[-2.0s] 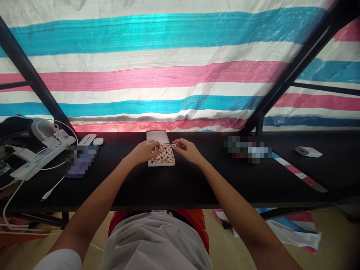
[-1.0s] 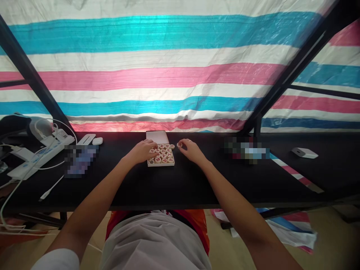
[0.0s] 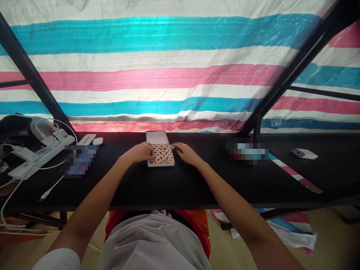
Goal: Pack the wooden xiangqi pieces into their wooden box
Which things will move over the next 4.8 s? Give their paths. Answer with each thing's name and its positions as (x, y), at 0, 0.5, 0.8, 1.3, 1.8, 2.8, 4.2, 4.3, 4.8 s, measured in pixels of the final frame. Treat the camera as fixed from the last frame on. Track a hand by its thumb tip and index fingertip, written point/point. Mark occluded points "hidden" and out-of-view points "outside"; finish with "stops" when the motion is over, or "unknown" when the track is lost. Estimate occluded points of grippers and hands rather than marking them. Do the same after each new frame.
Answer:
shallow box tray of xiangqi pieces: (161, 156) (161, 156) (161, 156) (161, 156) (161, 156) (161, 156) (160, 164) hidden hidden
printed yellow box lid with white inside: (157, 138) (157, 138) (157, 138) (157, 138) (157, 138) (164, 139) (160, 154) (160, 155) (158, 162)
round wooden xiangqi piece: (173, 147) (176, 148) (177, 148) (168, 153) hidden hidden hidden hidden hidden
left hand: (153, 157)/(152, 158) (153, 158)/(153, 156) (153, 159)/(151, 159) (164, 158)/(166, 153) (151, 163)/(150, 164) (150, 142)/(152, 143) (155, 155)/(153, 147) (155, 160)/(153, 145) (157, 155)/(155, 152)
right hand: (178, 150)/(171, 145) (176, 151)/(174, 149) (175, 149)/(175, 149) (165, 159)/(166, 156) (173, 148)/(173, 145) (176, 145)/(173, 144) (168, 152)/(170, 151) (167, 155)/(169, 150) (164, 157)/(162, 150)

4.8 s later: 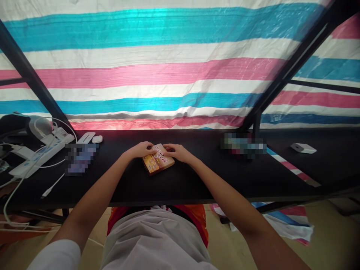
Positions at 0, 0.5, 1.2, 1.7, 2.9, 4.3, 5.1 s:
printed yellow box lid with white inside: (158, 159) (156, 159) (160, 143) (163, 142) hidden (160, 137) (160, 138)
left hand: (157, 152)/(155, 149) (157, 154)/(156, 151) (156, 138)/(156, 136) (156, 141)/(157, 138) (151, 146)/(151, 145) (160, 140)/(158, 133) (148, 132)/(158, 144)
right hand: (164, 154)/(162, 147) (163, 152)/(163, 146) (169, 148)/(168, 147) (172, 145)/(171, 142) (166, 142)/(165, 140) (162, 142)/(162, 137) (168, 142)/(166, 136)

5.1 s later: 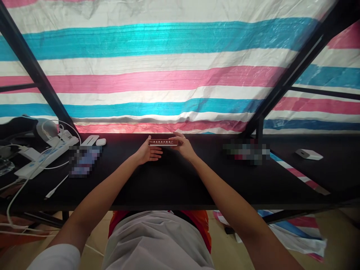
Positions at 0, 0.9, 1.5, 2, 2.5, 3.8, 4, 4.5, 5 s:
printed yellow box lid with white inside: (163, 142) (164, 138) (162, 139) hidden hidden (169, 158) (162, 136) (164, 146) (162, 152)
left hand: (151, 136)/(160, 148) (157, 137)/(159, 138) (161, 141)/(161, 134) (156, 141)/(155, 134) (155, 140)/(154, 138) (163, 150)/(164, 151) (156, 137)/(156, 138) (158, 141)/(158, 151) (158, 147)/(151, 158)
right hand: (170, 146)/(169, 140) (169, 142)/(175, 126) (166, 143)/(164, 136) (170, 142)/(170, 136) unknown

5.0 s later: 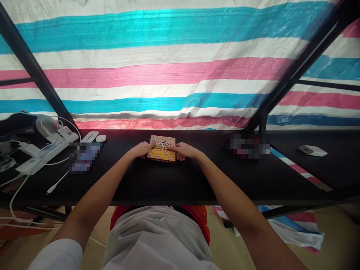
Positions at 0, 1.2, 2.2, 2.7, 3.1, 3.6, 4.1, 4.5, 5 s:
printed yellow box lid with white inside: (162, 149) (166, 138) (185, 139) (183, 145) (182, 146) (185, 142) stops
right hand: (167, 147)/(171, 153) (175, 133)/(177, 142) (194, 144)/(192, 145) (186, 140)/(184, 141) (174, 143)/(173, 146) (173, 147)/(170, 145) (172, 146)/(170, 144) (175, 144)/(172, 143) (172, 146)/(171, 145)

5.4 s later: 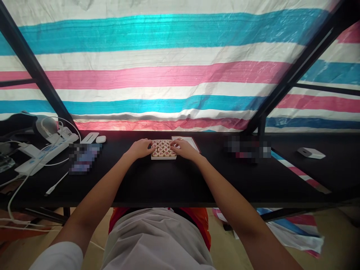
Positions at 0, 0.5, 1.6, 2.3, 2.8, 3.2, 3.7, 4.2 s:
round wooden xiangqi piece: hidden (154, 147) (147, 144) hidden hidden hidden hidden hidden
left hand: (155, 147)/(151, 148) (158, 151)/(151, 152) (149, 145)/(147, 144) (157, 146)/(156, 145) (154, 144)/(153, 143) (148, 147)/(145, 148) (153, 146)/(153, 144) (162, 151)/(162, 151)

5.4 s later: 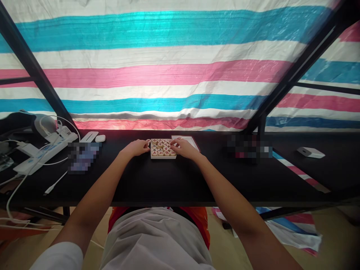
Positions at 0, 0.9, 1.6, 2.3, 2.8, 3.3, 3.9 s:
round wooden xiangqi piece: hidden (159, 148) (153, 142) (147, 145) hidden hidden hidden
left hand: (149, 149)/(146, 151) (162, 149)/(164, 148) (156, 145)/(156, 143) (148, 148)/(148, 150) (167, 153)/(168, 150) (162, 149)/(161, 151) (167, 152)/(168, 148)

